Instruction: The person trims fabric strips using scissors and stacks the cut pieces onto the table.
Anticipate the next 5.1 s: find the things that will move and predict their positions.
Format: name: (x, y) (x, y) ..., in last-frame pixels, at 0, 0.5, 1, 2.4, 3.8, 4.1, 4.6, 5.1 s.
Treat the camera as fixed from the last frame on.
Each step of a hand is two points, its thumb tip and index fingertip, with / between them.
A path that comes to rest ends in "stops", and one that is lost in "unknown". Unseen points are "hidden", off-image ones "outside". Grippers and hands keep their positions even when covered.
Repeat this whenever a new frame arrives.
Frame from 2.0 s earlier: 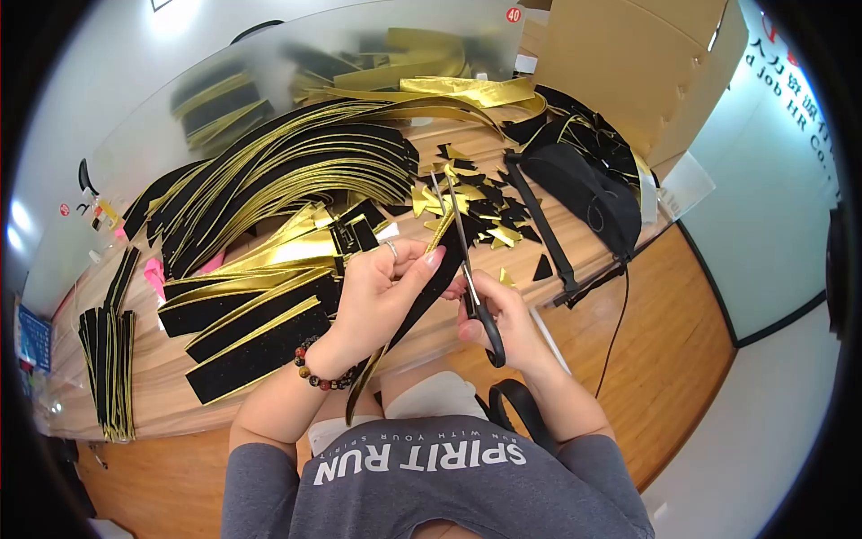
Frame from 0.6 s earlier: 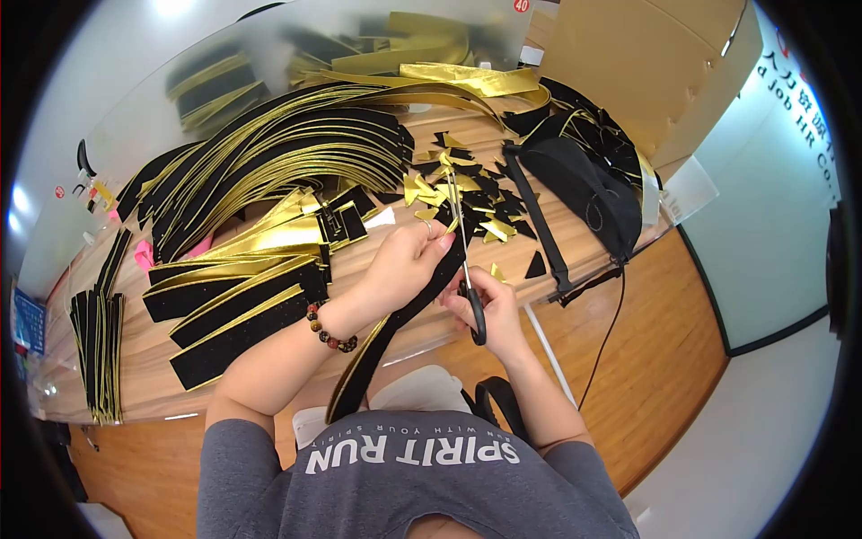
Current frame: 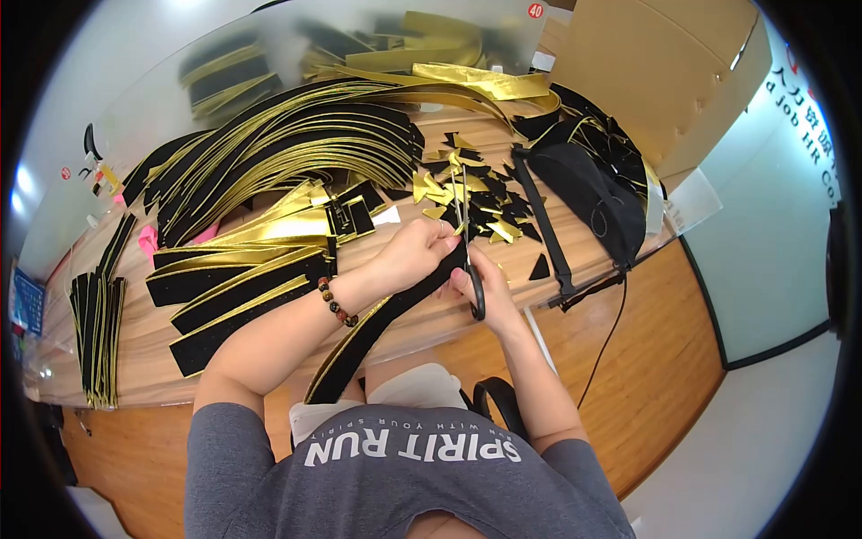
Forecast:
black-handled scissors: (467, 249) (456, 230) (475, 212) (468, 226) (562, 248) (510, 240) (473, 237) (571, 232)
black gold-edged fabric strip: (380, 315) (365, 305) (322, 310) hidden hidden hidden hidden hidden
black gold-edged fabric strip: (222, 337) (222, 337) (222, 337) (240, 335) (436, 337) (440, 366) (430, 364) (444, 316)
left hand: (458, 239)/(457, 257) (448, 222)/(450, 236) (357, 220)/(363, 208) (240, 348)/(228, 313) (384, 306)/(381, 290) (406, 332)/(415, 321) (409, 348)/(417, 331) (444, 298)/(445, 284)
right hand: (446, 271)/(451, 266) (438, 247)/(441, 260) (492, 222)/(451, 228) (460, 234)/(443, 236) (466, 319)/(496, 244) (457, 348)/(445, 251) (442, 338)/(422, 251) (472, 306)/(519, 218)

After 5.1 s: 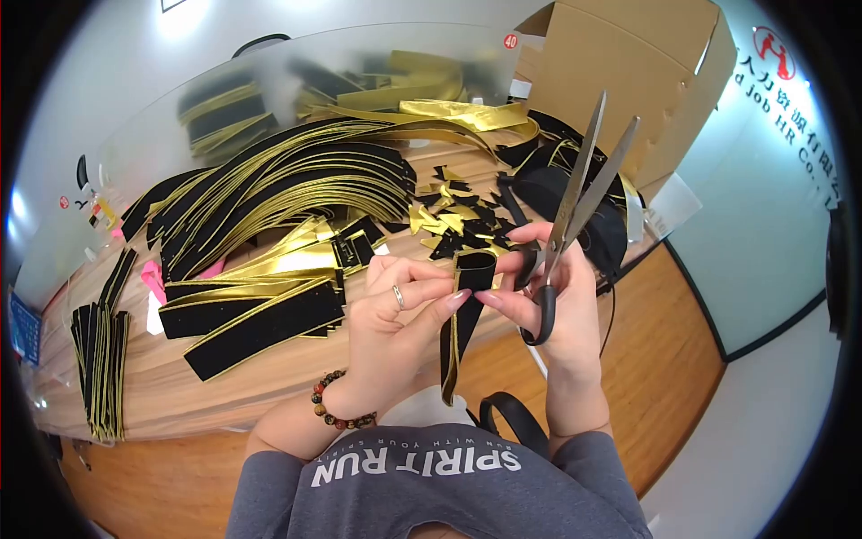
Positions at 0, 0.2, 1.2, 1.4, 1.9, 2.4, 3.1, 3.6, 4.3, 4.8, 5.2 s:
black-handled scissors: (556, 243) (566, 253) (539, 241) (483, 298) (473, 297) (471, 290) (471, 289) (465, 272) (452, 255) (470, 237) (460, 244)
black gold-edged fabric strip: (461, 321) (466, 328) (438, 318) (422, 316) (412, 318) (408, 322) (404, 344) (387, 342) (369, 330) (314, 346) (73, 333)
left hand: (459, 307)/(458, 295) (466, 311)/(466, 303) (453, 282)/(469, 274) (442, 272)/(455, 271) (444, 273)/(454, 274) (447, 255)/(450, 269) (453, 260)/(452, 274) (450, 260)/(452, 270) (440, 249)/(438, 264) (305, 263)/(320, 256) (51, 388)/(49, 367)
right hand: (484, 308)/(514, 236) (486, 305)/(520, 242) (489, 278)/(504, 238) (454, 345)/(460, 298) (451, 348)/(458, 306) (448, 334)/(463, 316) (446, 321)/(464, 316) (443, 295)/(451, 296) (437, 274)/(443, 283) (484, 245)/(449, 254) (464, 250)/(442, 258)

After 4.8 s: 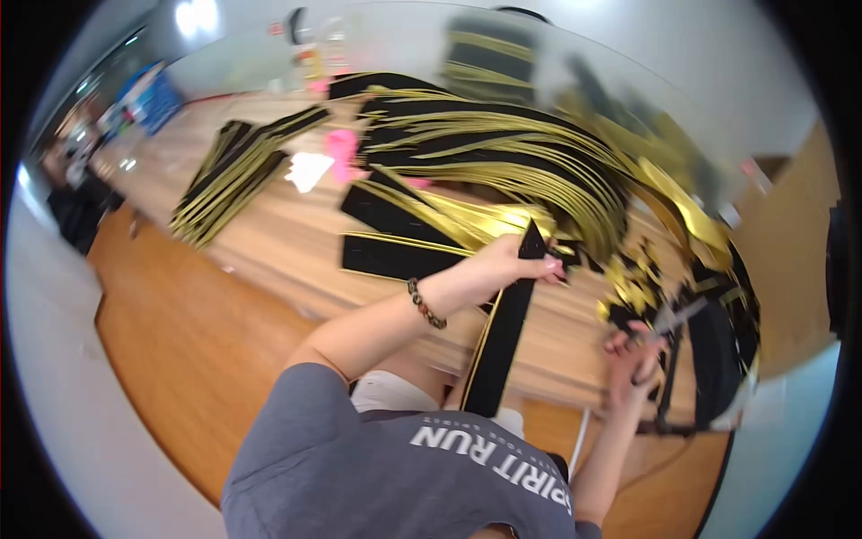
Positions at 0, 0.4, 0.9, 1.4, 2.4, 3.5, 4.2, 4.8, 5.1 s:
black-handled scissors: (660, 327) (650, 327) (646, 334) (654, 336) (613, 320) (680, 365) (675, 363) (750, 350) (748, 369)
black gold-edged fabric strip: (502, 327) (231, 134) hidden hidden hidden hidden hidden hidden hidden
black gold-edged fabric strip: (401, 259) (401, 259) (401, 259) (401, 259) (488, 280) (594, 262) (576, 259) (638, 369) (640, 371)
left hand: (554, 256)/(562, 258) (163, 162)/(176, 144) (316, 132)/(289, 80) (669, 490)/(717, 436) (507, 270)/(505, 260) (558, 163)/(555, 169) (515, 169)/(538, 164) (675, 327)/(678, 312) (663, 349)/(671, 335)
right hand: (666, 342)/(635, 328) (651, 335)/(628, 326) (652, 335)/(630, 327) (658, 338)/(637, 327) (569, 336)/(591, 318) (621, 381)/(645, 349) (621, 367)/(645, 349) (687, 361)/(719, 327) (691, 380)/(718, 345)

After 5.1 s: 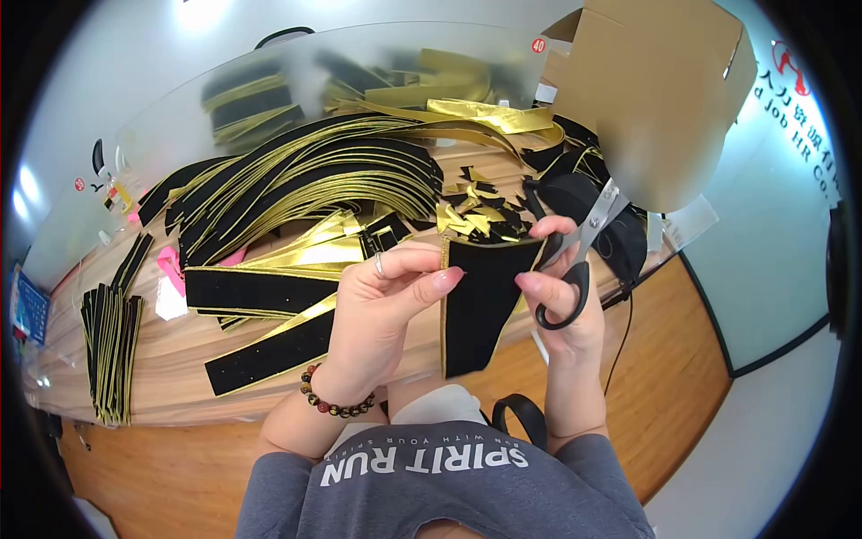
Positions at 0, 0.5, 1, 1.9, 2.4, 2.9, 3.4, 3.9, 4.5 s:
black-handled scissors: (590, 226) (563, 236) (549, 235) (615, 240) (614, 234) (565, 251) (512, 285) stops
black gold-edged fabric strip: (480, 299) (505, 352) (499, 345) (512, 328) (507, 331) (474, 298) (482, 296) (470, 303) (460, 320)
left hand: (448, 281)/(449, 262) (484, 316)/(494, 295) (492, 328)/(497, 299) (499, 285)/(493, 275) (493, 303)/(499, 278) (473, 265)/(475, 258) (487, 265)/(488, 262) (492, 250)/(493, 265) (493, 258)/(490, 274)
right hand: (517, 284)/(537, 227) (517, 322)/(504, 244) (509, 325)/(484, 248) (534, 292)/(564, 227) (533, 292)/(557, 227) (534, 304)/(526, 253) (489, 342)/(494, 291) (484, 321)/(500, 304) (488, 316)/(498, 306)

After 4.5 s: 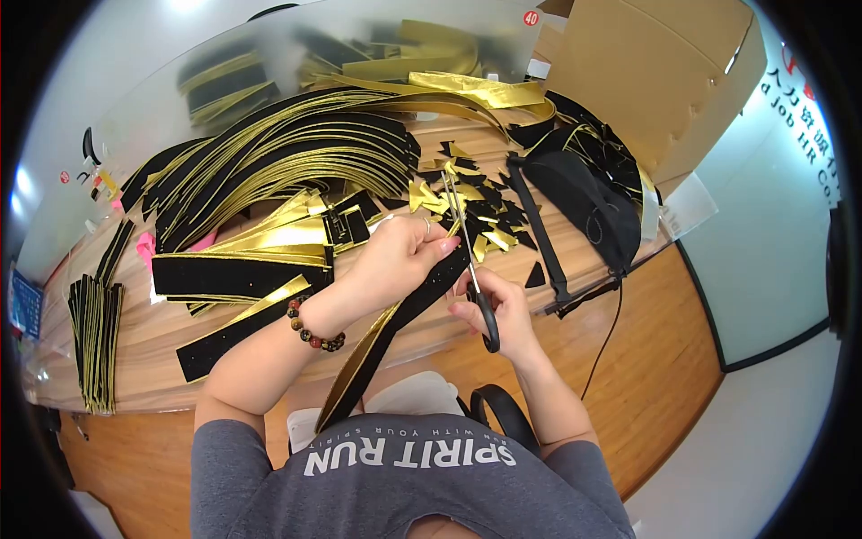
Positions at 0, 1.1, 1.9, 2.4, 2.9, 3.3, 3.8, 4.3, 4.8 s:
black-handled scissors: (473, 269) (465, 250) (480, 231) (474, 241) (358, 283) (306, 283) (309, 275) (345, 232) (403, 223)
black gold-edged fabric strip: (388, 323) (362, 313) (129, 328) hidden hidden hidden hidden hidden hidden
black gold-edged fabric strip: (242, 333) (242, 333) (242, 333) (242, 333) (242, 333) (242, 333) (243, 331) (270, 312) (327, 315)
left hand: (453, 244)/(450, 262) (454, 239)/(451, 253) (63, 326)/(72, 292) (51, 397)/(50, 390) unknown
right hand: (448, 309)/(462, 296) (443, 274)/(447, 266) (493, 235)/(459, 240) (483, 238)/(456, 241) (334, 317)/(346, 293) (305, 325)/(315, 297) (310, 313)/(311, 284) (299, 301)/(319, 250) (325, 294)/(354, 235)

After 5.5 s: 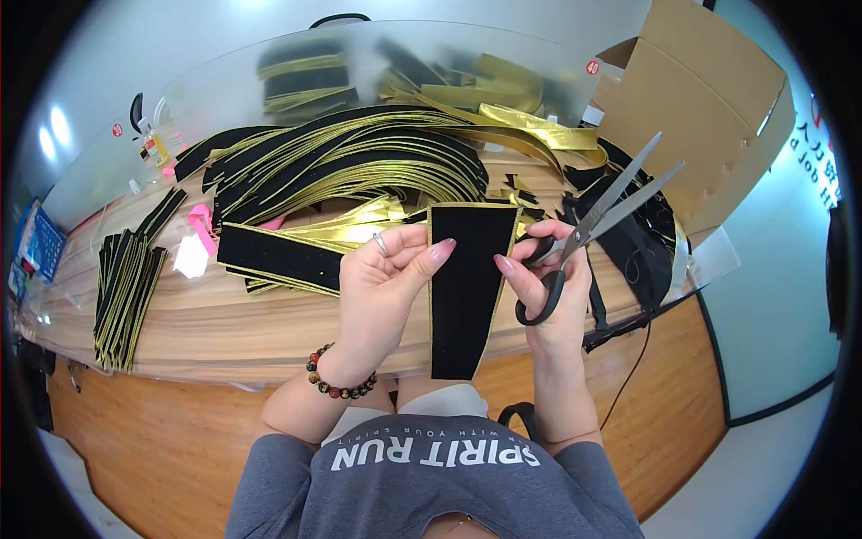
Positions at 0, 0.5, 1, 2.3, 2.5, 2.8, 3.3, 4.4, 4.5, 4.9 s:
black-handled scissors: (579, 236) (598, 236) (560, 232) (665, 226) (651, 221) (621, 216) (531, 284) (529, 287) (531, 283) (537, 280)
black gold-edged fabric strip: (467, 286) (485, 294) (494, 339) (498, 312) (487, 318) (477, 308) (441, 304) (446, 321) stops
left hand: (445, 251)/(441, 232) (454, 254)/(452, 246) (490, 314)/(502, 299) (537, 295)/(522, 222) (530, 292)/(541, 284) (519, 258)/(533, 254) (496, 242)/(501, 247) (521, 246)/(524, 258) (524, 244)/(523, 262) (529, 257)/(520, 273)
right hand: (499, 265)/(532, 229) (520, 272)/(550, 228) (520, 324)/(508, 254) (569, 280)/(600, 215) (569, 273)/(595, 215) (555, 254)/(576, 213) (517, 319)/(506, 281) (502, 319)/(514, 298) (505, 316)/(517, 298) (521, 315)/(518, 296)

